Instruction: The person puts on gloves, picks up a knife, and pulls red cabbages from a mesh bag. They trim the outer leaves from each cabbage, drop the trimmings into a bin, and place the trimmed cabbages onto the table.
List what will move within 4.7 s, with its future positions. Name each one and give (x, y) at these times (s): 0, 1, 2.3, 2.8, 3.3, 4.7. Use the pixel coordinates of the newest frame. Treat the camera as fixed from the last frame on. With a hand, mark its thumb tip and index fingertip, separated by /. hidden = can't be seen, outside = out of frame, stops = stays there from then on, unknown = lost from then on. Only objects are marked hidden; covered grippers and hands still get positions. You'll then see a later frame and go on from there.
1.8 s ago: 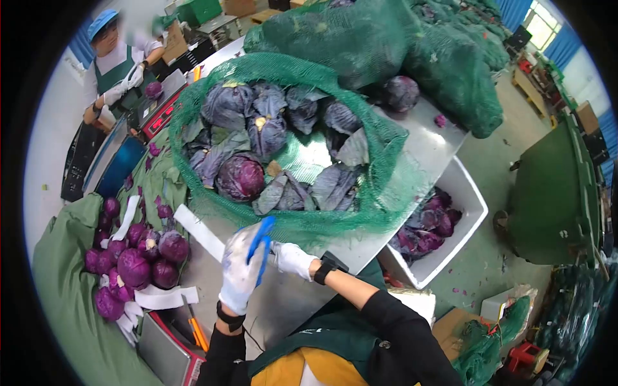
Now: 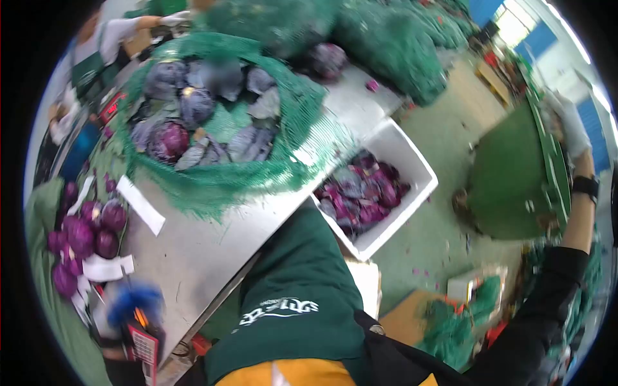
knife with a curved blade: hidden (255, 149) (246, 137) (262, 128) (308, 77) (350, 109)
open green mesh bag of cabbages: (217, 121) (206, 127) (193, 148) (202, 149) (216, 141) (215, 137)
red cabbage: (265, 104) (265, 104) (265, 104) (265, 104) (265, 104) (304, 125)
left hand: (133, 298)/(151, 299) (193, 228)/(189, 225) (227, 128)/(226, 118) (245, 110)/(234, 98) (254, 110)/(245, 98) (294, 134)/(296, 120)
right hand: (543, 89)/(543, 104) (272, 166)/(279, 160) (247, 154)/(245, 144) (267, 116)/(268, 117) (298, 96)/(303, 92) (337, 121)/(340, 119)

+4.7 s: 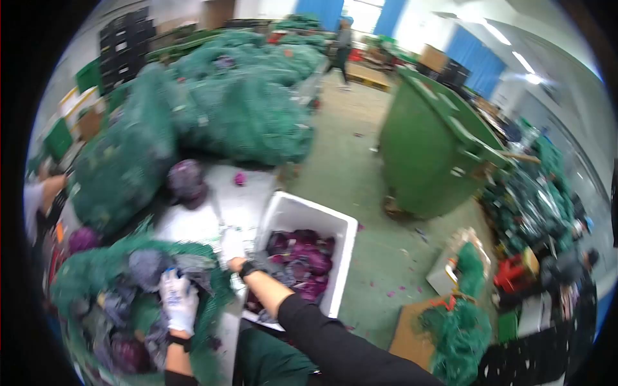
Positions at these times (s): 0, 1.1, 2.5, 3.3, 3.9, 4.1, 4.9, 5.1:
knife with a curved blade: (224, 230) (238, 234) (194, 262) (232, 284) (251, 293) (252, 300) (244, 288) (264, 278)
open green mesh bag of cabbages: (140, 304) (153, 308) (150, 325) stops
red cabbage: (193, 273) (152, 315) (213, 314) (217, 297) (224, 303) (228, 303) (216, 313) (206, 321)
left hand: (190, 290)/(183, 277) (137, 355)/(131, 347) (220, 318)/(196, 296) (210, 290)/(202, 280) (241, 307)/(209, 286) (248, 305)/(214, 286) (227, 324)/(205, 298) (208, 324)/(192, 303)
right hand: (224, 240)/(226, 234) (234, 249)/(238, 243) (192, 303)/(188, 294) (236, 278)/(241, 273) (263, 308)/(263, 290) (262, 312)/(263, 303) (251, 302)/(247, 285) (265, 288)/(262, 274)

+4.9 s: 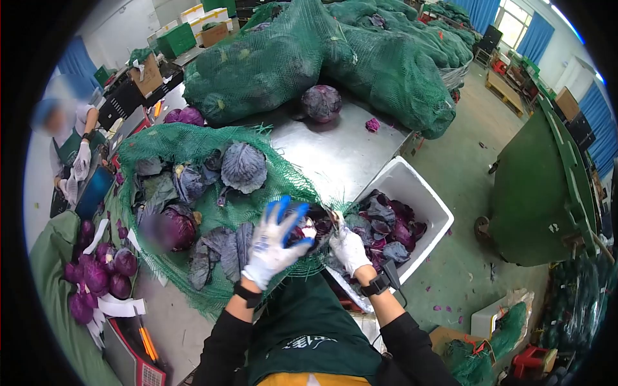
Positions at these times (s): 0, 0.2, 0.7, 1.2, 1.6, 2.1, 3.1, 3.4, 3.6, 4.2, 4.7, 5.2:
knife with a curved blade: (334, 222) (359, 222) (303, 223) (307, 234) (306, 236) (319, 199) (328, 216) (344, 220) (371, 211) (349, 218) (322, 207) (333, 211)
red cabbage: (297, 230) (280, 233) (280, 236) (284, 238) (284, 238) (283, 240) (302, 233) (298, 232) (290, 233) (284, 228) (295, 232) (302, 231)
left hand: (304, 244)/(299, 209) (284, 235)/(279, 209) (280, 230)/(266, 214) (292, 235)/(282, 216) (295, 234)/(282, 218) (287, 242)/(275, 219) (309, 253)/(298, 213) (303, 254)/(291, 215) (293, 255)/(282, 214) (289, 241)/(279, 208) (291, 258)/(286, 219) (303, 252)/(295, 212)
right hand: (333, 237)/(338, 220) (354, 232)/(358, 218) (299, 238)/(302, 228) (308, 246)/(319, 226) (305, 242)/(313, 222) (320, 207)/(321, 214) (319, 232)/(324, 234) (340, 230)/(341, 233) (354, 222)/(357, 226) (344, 235)/(343, 233) (307, 228)/(311, 216) (319, 231)/(329, 207)

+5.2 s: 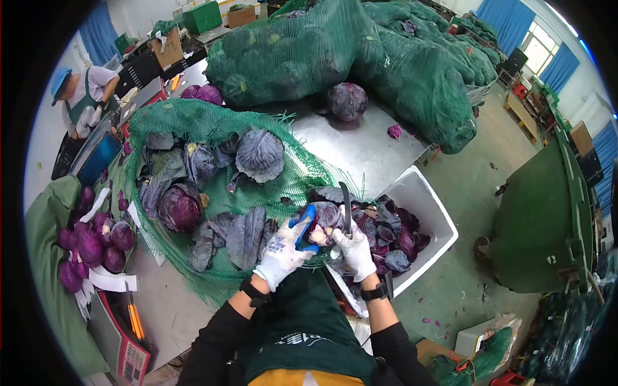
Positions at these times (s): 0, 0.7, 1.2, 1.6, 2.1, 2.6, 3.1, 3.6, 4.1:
knife with a curved blade: (348, 214) (354, 206) (384, 201) (350, 213) (354, 208) (363, 182) (361, 198) (366, 200) (333, 213)
red cabbage: (314, 230) (333, 216) (325, 221) (323, 220) (327, 221) (340, 223) (335, 215) (321, 216) (322, 212)
left hand: (313, 252)/(311, 210) (335, 236)/(333, 194) (320, 242)/(328, 202) (326, 241)/(332, 198) (326, 244)/(329, 200) (332, 248)/(335, 206) (334, 237)/(340, 200) (313, 238)/(311, 195) (327, 231)/(320, 191)
right hand: (331, 232)/(344, 209) (352, 217)/(355, 202) (372, 205)/(382, 202) (344, 221)/(348, 211) (351, 220)/(355, 203) (357, 193)/(361, 197) (350, 213)/(350, 212) (355, 215)/(356, 207) (337, 227)/(350, 207)

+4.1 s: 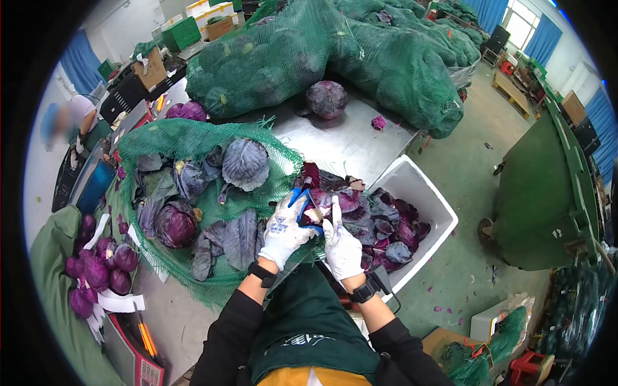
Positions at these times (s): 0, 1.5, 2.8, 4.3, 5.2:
knife with a curved blade: (320, 212) (318, 199) (349, 195) (339, 199) (324, 212)
red cabbage: (309, 212) (309, 214) (312, 216) (288, 222) (164, 265)
left hand: (316, 231)/(305, 192) (309, 236)/(308, 193) (312, 228)/(303, 189) (298, 238)/(269, 195) (134, 270)/(155, 246)
right hand: (326, 226)/(337, 204) (323, 213)/(330, 190) (344, 214)/(343, 217) (323, 220)/(325, 217) (323, 213)/(333, 200)

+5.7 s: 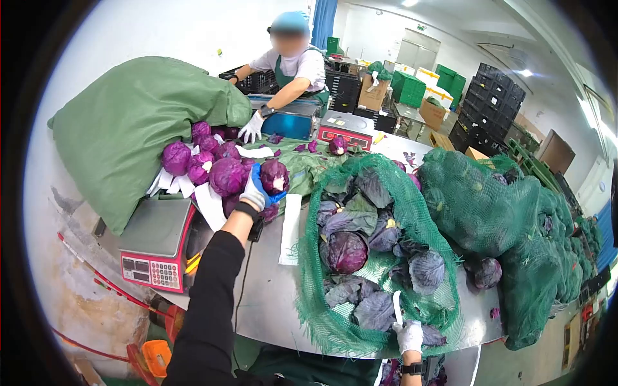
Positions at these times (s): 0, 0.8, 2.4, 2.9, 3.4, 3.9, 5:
knife with a curved blade: (398, 314) (412, 370) (412, 370) hidden hidden hidden (396, 328)
red cabbage: (272, 178) (267, 210) stops
left hand: (258, 164)/(272, 166) (386, 224)/(383, 216) (405, 301)/(407, 294) (392, 314)/(394, 306) (393, 311)/(395, 303) (379, 269)/(379, 262) (349, 265)/(351, 251)
right hand: (394, 324)/(404, 326) (343, 309)/(336, 308) (391, 325)/(389, 326) (316, 336)/(328, 325) (325, 348)/(316, 336) (314, 337)/(321, 329) (384, 335)/(397, 340)

